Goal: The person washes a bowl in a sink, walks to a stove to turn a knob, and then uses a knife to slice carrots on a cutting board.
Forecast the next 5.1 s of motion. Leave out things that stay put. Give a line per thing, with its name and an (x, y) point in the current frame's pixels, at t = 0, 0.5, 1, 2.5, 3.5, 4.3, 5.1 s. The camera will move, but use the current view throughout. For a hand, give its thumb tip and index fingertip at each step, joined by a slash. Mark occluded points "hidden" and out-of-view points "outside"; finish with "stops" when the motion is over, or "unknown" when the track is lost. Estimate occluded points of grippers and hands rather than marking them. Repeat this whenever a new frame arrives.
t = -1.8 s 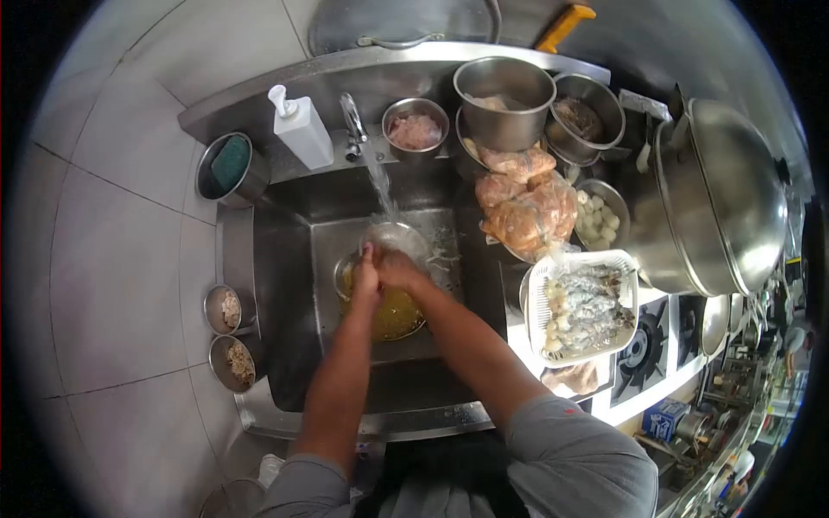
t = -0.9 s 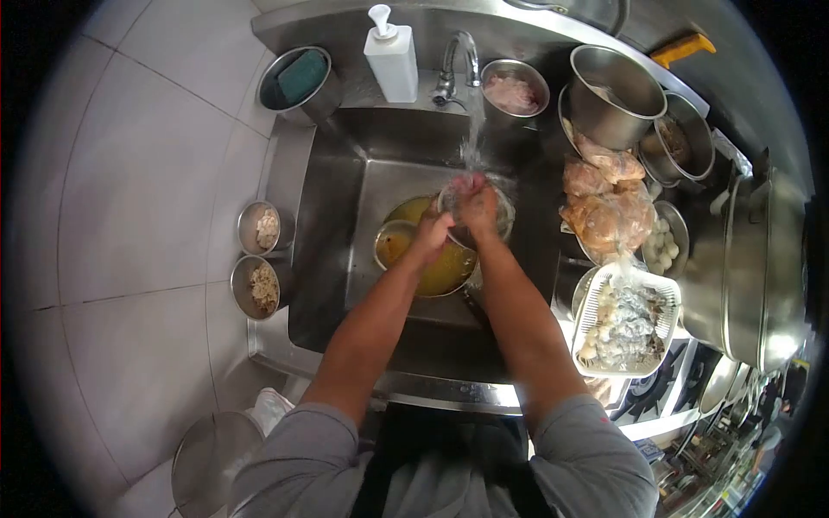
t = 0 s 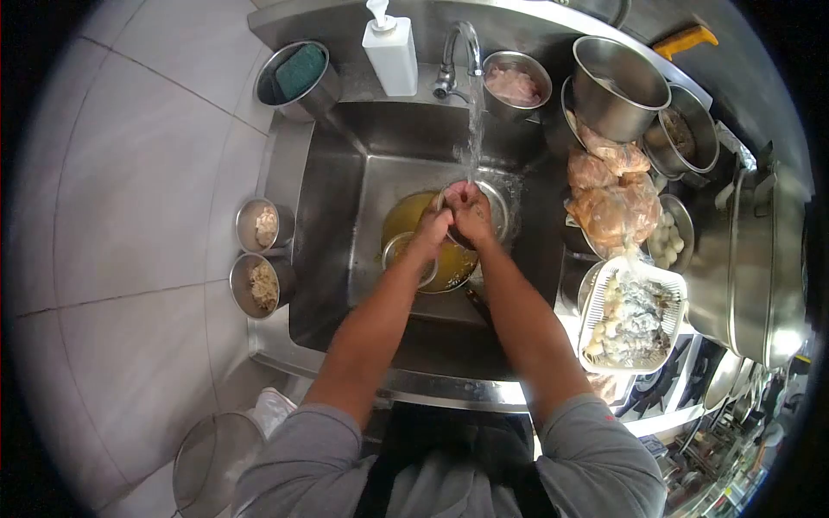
larger steel bowl: (474, 212) (474, 202) (455, 200) (480, 294) (574, 395) (595, 394) (595, 394)
smaller steel bowl: (405, 259) (405, 259) (405, 259) hidden (532, 224) (510, 255) (508, 226)
left hand: (453, 210)/(456, 189) (448, 191)/(445, 186) (428, 192)/(435, 189) (426, 243)/(421, 235) (452, 183)/(445, 180) (438, 185)/(441, 186) (456, 184)/(451, 174)
right hand: (451, 187)/(452, 189) (450, 189)/(452, 190) (432, 211)/(434, 210) (498, 313)/(504, 310) (599, 403)/(593, 408) (437, 213)/(439, 212) (475, 178)/(481, 173)

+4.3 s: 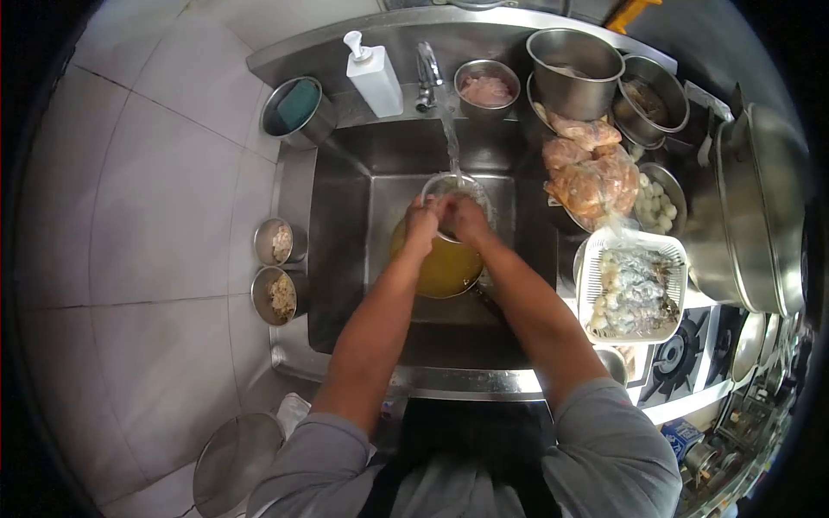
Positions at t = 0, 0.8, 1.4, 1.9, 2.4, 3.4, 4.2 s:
left hand: (431, 190)/(435, 191) (446, 187)/(442, 179) (446, 196)/(438, 179) (450, 211)/(447, 187) (434, 183)/(438, 182) (435, 179)/(435, 183) (425, 185)/(412, 208)
right hand: (434, 215)/(435, 214) (466, 181)/(471, 176) (463, 172)/(467, 173) (469, 165)/(469, 165) (454, 184)/(458, 181) (463, 187)/(466, 177) (466, 170)/(469, 172)

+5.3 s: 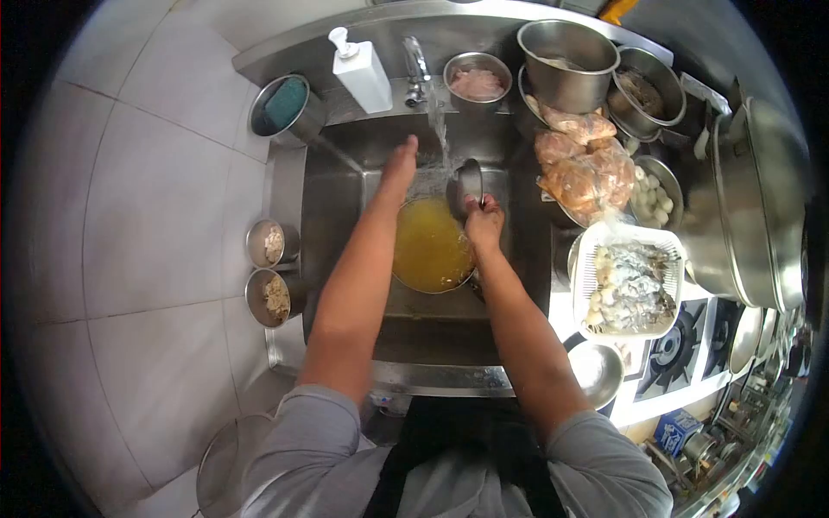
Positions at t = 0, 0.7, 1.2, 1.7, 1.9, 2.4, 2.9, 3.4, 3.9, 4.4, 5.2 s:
larger steel bowl: (592, 373) (592, 373) (592, 373) (532, 363) (532, 354) (506, 309) (446, 185) (451, 152) (461, 180) (452, 184) (433, 187)
smaller steel bowl: (465, 189) (550, 370) (590, 373) (531, 368) (532, 361) (528, 348) (590, 360) stops
left hand: (416, 134)/(410, 144) (412, 122)/(406, 91) (550, 353)/(549, 341) (436, 240)/(442, 241) (398, 138)/(394, 134) (493, 300)/(487, 297) (424, 173)/(416, 158) (427, 140)/(424, 129) (425, 165)/(434, 163) (430, 162)/(431, 162) (413, 175)/(414, 171)
right hand: (463, 195)/(465, 191) (575, 411)/(568, 400) (635, 387)/(620, 387) (560, 365)/(564, 351) (563, 357)/(566, 344) (554, 353)/(552, 340) (615, 366)/(627, 356) (507, 341)/(511, 324) (436, 168)/(438, 165) (432, 163)/(435, 162) (426, 202)/(420, 203)

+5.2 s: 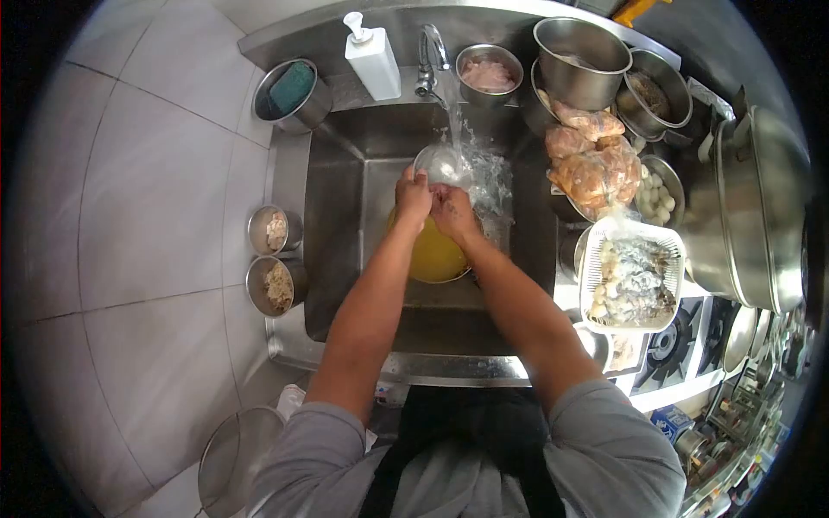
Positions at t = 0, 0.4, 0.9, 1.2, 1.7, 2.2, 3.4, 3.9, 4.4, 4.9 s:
larger steel bowl: (442, 176) (440, 182) (441, 188) (469, 167) (498, 328) (586, 358) hidden hidden (660, 505) outside
left hand: (422, 164)/(422, 159) (423, 169)/(419, 162) (415, 185)/(416, 178) (437, 139)/(436, 140) (430, 101)/(414, 84) (527, 272)/(520, 276) unknown
right hand: (433, 191)/(427, 192) (435, 200)/(435, 198) (447, 214)/(448, 208) (475, 198)/(468, 191) (524, 339)/(520, 332) (599, 392)/(600, 379) unknown

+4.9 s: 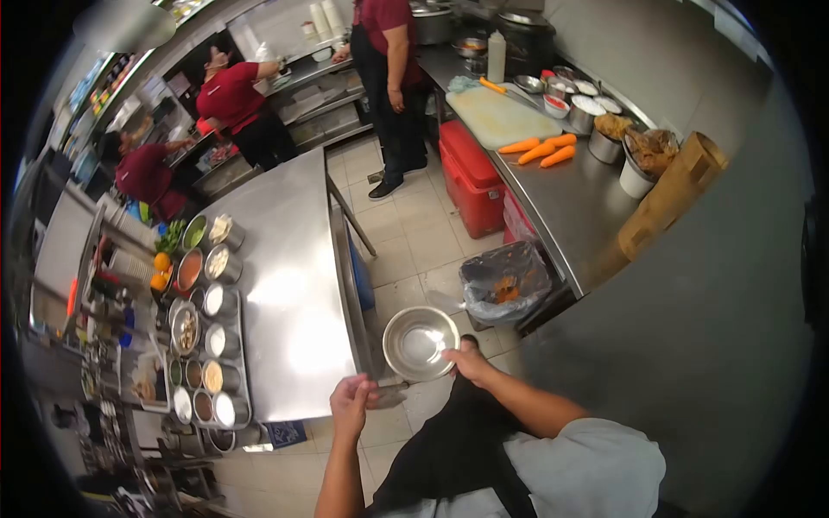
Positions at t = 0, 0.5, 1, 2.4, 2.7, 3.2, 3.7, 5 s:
larger steel bowl: (421, 343) (427, 203) (509, 90) hidden hidden (529, 83) stops
chef's knife with yellow-orange handle: (508, 93) (508, 93) (508, 93) (508, 93) (508, 93) (508, 93) (508, 93) (525, 143)
peeled carrot: (519, 146) (519, 146) (519, 146) (519, 146) (519, 146) (519, 146) (529, 160) (502, 106)
left hand: (366, 378)/(367, 374) (415, 197)/(414, 193) (500, 79)/(494, 83) (393, 235)/(392, 237) (388, 252)/(388, 253) (480, 142)/(480, 140) (536, 144)/(539, 143) (495, 105)/(501, 99)
right hand: (441, 349)/(438, 350) (479, 230)/(475, 235) (523, 219)/(523, 227) (529, 293)/(532, 293) (523, 268)/(526, 268) (528, 196)/(529, 193) (511, 78)/(513, 78) (514, 137)/(528, 142)

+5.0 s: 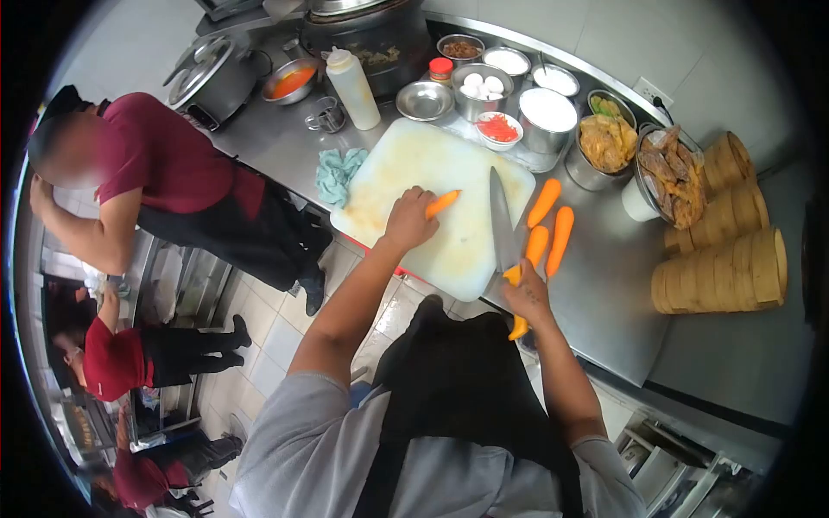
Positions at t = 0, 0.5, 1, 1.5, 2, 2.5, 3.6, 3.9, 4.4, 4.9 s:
chef's knife with yellow-orange handle: (505, 246) (499, 245) (485, 232) (486, 237) (472, 241) (445, 203) (527, 264) (474, 252) (464, 235) (492, 241)
peeled carrot: (438, 205) (440, 204) (438, 200) (420, 209) (428, 208) (427, 206) (400, 159) stops
peeled carrot: (535, 247) (535, 247) (535, 247) (535, 247) (535, 247) (535, 247) (435, 226) (427, 224) (430, 222) (414, 221)
left hand: (429, 214)/(431, 196) (439, 205)/(446, 193) (433, 198)/(437, 185) (416, 214)/(418, 196) (427, 212)/(431, 192) (424, 208)/(423, 184) (436, 240)/(436, 210) (426, 232)/(424, 209) (427, 230)/(426, 206) (404, 230)/(399, 211)
right hand: (506, 277)/(521, 258) (512, 266)/(524, 266) (493, 243)/(497, 244) (497, 257)/(504, 262) (494, 272)/(499, 275) (461, 224)/(469, 228) (541, 296)/(545, 301) (500, 278)/(509, 283) (488, 256)/(496, 255) (511, 267)/(517, 273)

